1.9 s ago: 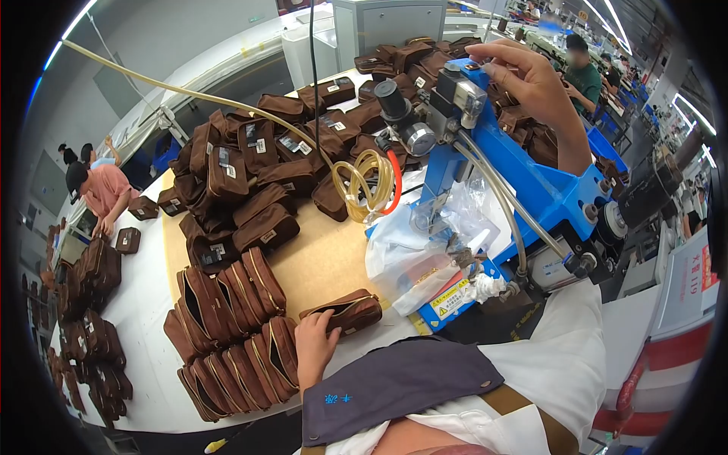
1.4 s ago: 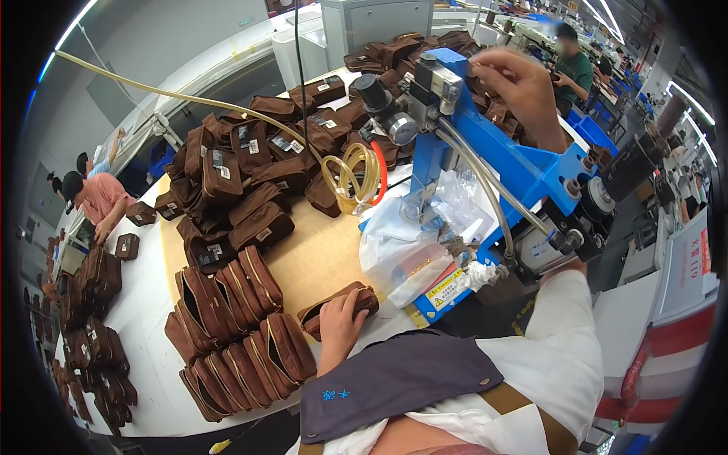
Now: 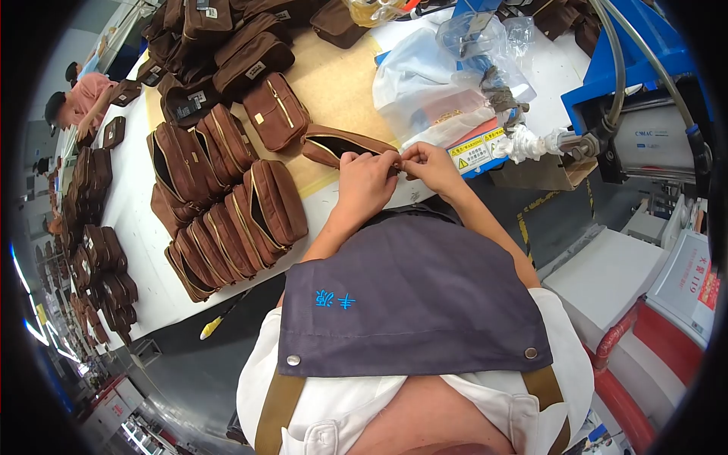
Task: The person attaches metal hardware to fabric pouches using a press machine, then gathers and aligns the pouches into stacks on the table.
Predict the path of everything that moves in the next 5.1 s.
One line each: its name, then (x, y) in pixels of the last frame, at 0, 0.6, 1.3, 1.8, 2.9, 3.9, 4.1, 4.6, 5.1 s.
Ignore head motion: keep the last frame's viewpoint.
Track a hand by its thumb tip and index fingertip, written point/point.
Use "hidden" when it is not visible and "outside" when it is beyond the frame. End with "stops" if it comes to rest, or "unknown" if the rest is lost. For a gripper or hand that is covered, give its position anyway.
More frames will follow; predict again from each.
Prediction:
brown zippered pouch: (348, 151) (457, 195) (529, 175) (520, 177) (530, 230) (546, 100) (545, 78) stops
brown zippered pouch: (276, 111) (276, 111) (276, 111) (276, 111) (276, 111) (278, 110) (278, 108) (302, 122) (330, 141)
small gold metal ring pull: (400, 164) (473, 217) (538, 162) (542, 161) (539, 227) hidden hidden hidden hidden
left hand: (396, 176)/(396, 163) (465, 202)/(467, 192) (539, 134)/(530, 136) (541, 132)/(529, 133) (548, 200)/(543, 191) (310, 116)/(285, 102) (307, 116)/(286, 103) (271, 136)/(268, 121) (296, 143)/(297, 129)
right hand: (400, 164)/(403, 161) (477, 216)/(472, 145) (544, 160)/(544, 140) (547, 159)/(535, 135) (535, 223)/(544, 178) (544, 124)/(554, 113) (508, 127)/(515, 116) (451, 110)/(459, 109) (583, 91)/(574, 83)

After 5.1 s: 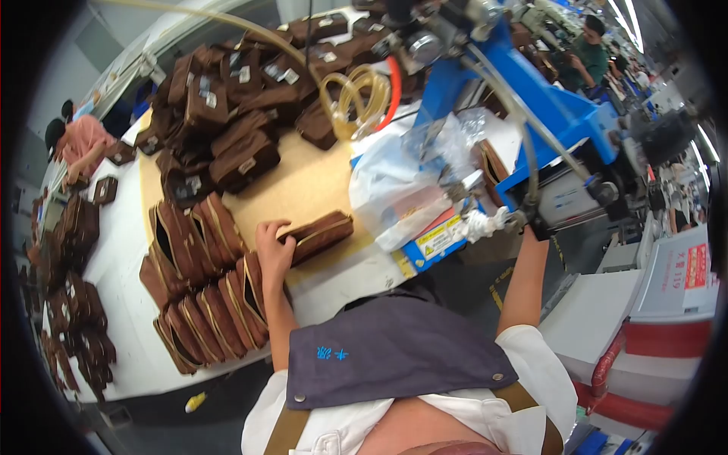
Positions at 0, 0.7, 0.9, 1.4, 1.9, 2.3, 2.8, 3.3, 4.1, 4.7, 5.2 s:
brown zippered pouch: (315, 237) (320, 221) (313, 235) (318, 234) (317, 233) (316, 234) (317, 233) (316, 235) (358, 239) (328, 247) (325, 244)
left hand: (286, 237)/(286, 225) (308, 233)/(300, 219) (296, 246)/(295, 234) (310, 243)/(304, 226) (309, 240)/(304, 224) (309, 240)/(304, 224) (310, 239)/(304, 223) (319, 243)/(307, 225) (365, 252)/(373, 228) (368, 247)/(361, 242) (361, 248)/(360, 238)
right hand: (525, 167)/(517, 161) (536, 16)/(528, 5) (525, 6)/outside outside outside outside outside (502, 1)/outside (420, 295)/(420, 296) (373, 245)/(370, 242) (372, 248)/(370, 245)

